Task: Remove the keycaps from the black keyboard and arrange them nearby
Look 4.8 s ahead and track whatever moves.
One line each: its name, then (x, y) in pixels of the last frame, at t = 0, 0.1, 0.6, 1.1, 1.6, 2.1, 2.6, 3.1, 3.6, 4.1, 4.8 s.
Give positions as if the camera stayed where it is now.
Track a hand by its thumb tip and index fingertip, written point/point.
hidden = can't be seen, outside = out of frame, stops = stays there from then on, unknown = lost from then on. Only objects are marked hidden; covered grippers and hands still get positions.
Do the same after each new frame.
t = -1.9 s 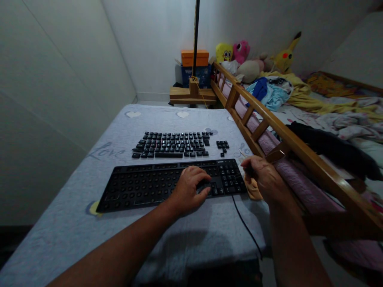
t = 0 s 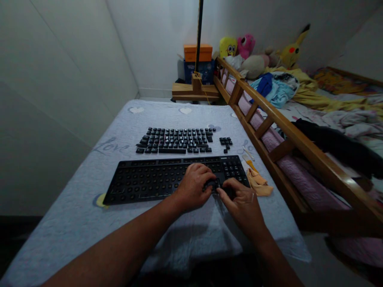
wire keycap puller: (232, 191) (232, 192) (236, 190) (235, 185) (233, 179) (232, 171) (231, 169) (234, 178) (232, 167) (230, 178) (230, 191)
black keycap: hidden hidden hidden hidden hidden hidden hidden hidden (217, 181) (214, 176) (209, 176)
left hand: (211, 187)/(218, 180) (210, 187)/(217, 180) (210, 187)/(217, 180) (210, 187)/(217, 181) (211, 187)/(217, 181) (210, 187)/(217, 181) (213, 189)/(218, 182) (215, 190)/(218, 183) (218, 191)/(218, 181) (212, 180)/(212, 181) (207, 176)/(206, 179)
right hand: (220, 189)/(221, 193) (220, 190)/(220, 195) (227, 187)/(226, 191) (224, 191)/(222, 188) (222, 185)/(221, 185) (221, 181)/(220, 179) (221, 181)/(220, 179) (223, 183)/(222, 183) (219, 177)/(220, 174) (222, 177)/(219, 178) (216, 181)/(212, 184)

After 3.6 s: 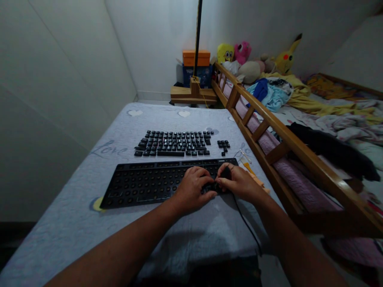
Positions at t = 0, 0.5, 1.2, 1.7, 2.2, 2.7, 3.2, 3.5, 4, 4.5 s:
wire keycap puller: (230, 169) (227, 180) (228, 193) (227, 190) (217, 178) (239, 144) (238, 149) (238, 149) hidden hidden
black keycap: (215, 183) (212, 179) (207, 178) (205, 177) (205, 179) (232, 151) (229, 153) stops
left hand: (216, 193)/(216, 183) (210, 182)/(210, 183) (205, 179)/(205, 181) (203, 177)/(201, 180) (204, 177)/(202, 181) (205, 175)/(207, 172) (206, 176)/(207, 172) (205, 177)/(207, 173) stops
right hand: (217, 179)/(218, 177) (219, 179)/(216, 181) (214, 183)/(210, 186) (216, 179)/(211, 181) (209, 181)/(205, 176) (231, 153)/(231, 151) (231, 156)/(228, 154) (231, 156)/(227, 154) (231, 156)/(227, 153) (227, 152)/(226, 152)

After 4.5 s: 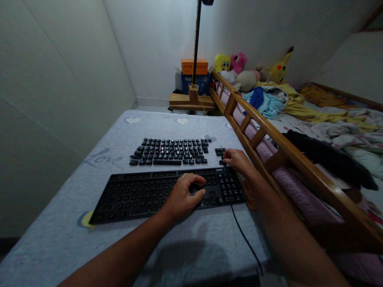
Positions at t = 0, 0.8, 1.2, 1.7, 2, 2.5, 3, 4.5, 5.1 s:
left hand: (203, 191)/(205, 185) (203, 191)/(205, 185) (203, 191)/(205, 185) (203, 192)/(205, 186) (203, 191)/(205, 185) (203, 191)/(205, 185) (203, 191)/(205, 186) (206, 201)/(211, 193) (206, 200)/(211, 193)
right hand: (225, 160)/(224, 160) (224, 160)/(221, 160) (221, 160)/(219, 160) (221, 163)/(218, 159) (222, 161)/(220, 158) (226, 160)/(225, 161) (226, 161)/(225, 161) (226, 205)/(225, 209) (226, 203)/(225, 203)

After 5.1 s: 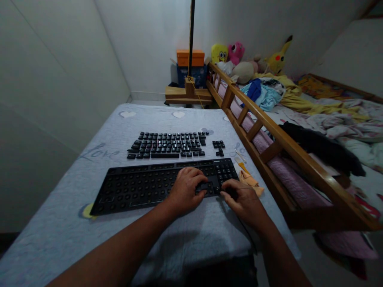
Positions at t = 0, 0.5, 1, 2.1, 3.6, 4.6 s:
wire keycap puller: (235, 191) (237, 188) (233, 177) (231, 173) (231, 149) hidden
black keycap: hidden hidden (217, 189) (217, 179) (226, 153) hidden
right hand: (223, 192)/(222, 192) (223, 194)/(220, 191) (221, 185)/(220, 185) (221, 178)/(219, 182) (228, 155)/(224, 152) (219, 154)/(216, 154)

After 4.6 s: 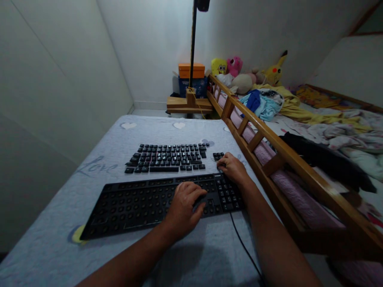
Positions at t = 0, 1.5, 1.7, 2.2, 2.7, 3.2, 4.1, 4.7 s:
wire keycap puller: hidden (233, 156) (239, 153) (240, 170) (246, 167) (255, 167) (239, 173) (237, 174)
left hand: (203, 203)/(208, 196) (203, 203)/(209, 196) (204, 204)/(209, 197) (210, 215)/(209, 208) (208, 212)/(206, 209) (210, 187)/(214, 185) (209, 184)/(212, 183) (208, 184)/(210, 183)
right hand: (220, 167)/(217, 167) (222, 161)/(220, 159) (233, 158)/(231, 160) (232, 172)/(228, 176) (241, 162)/(235, 169) (234, 166)/(233, 168) (225, 182)/(224, 183) (227, 182)/(227, 185)

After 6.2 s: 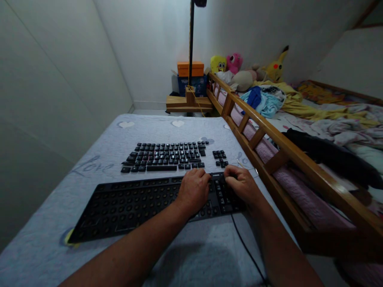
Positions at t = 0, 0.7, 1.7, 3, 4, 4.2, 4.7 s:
wire keycap puller: (245, 171) (244, 170) (245, 175) (241, 172) (240, 167) (240, 168) (237, 170)
left hand: (207, 183)/(210, 182) (207, 183)/(210, 182) (207, 183)/(210, 182) (207, 184)/(210, 182) (210, 183)/(211, 182) (215, 187)/(213, 179) (213, 185)/(213, 182)
right hand: (228, 180)/(229, 182) (226, 182)/(228, 185) (224, 180)/(224, 184) (222, 181)/(221, 181) (223, 175)/(223, 175) (222, 176)/(222, 176) (221, 175)/(221, 177)

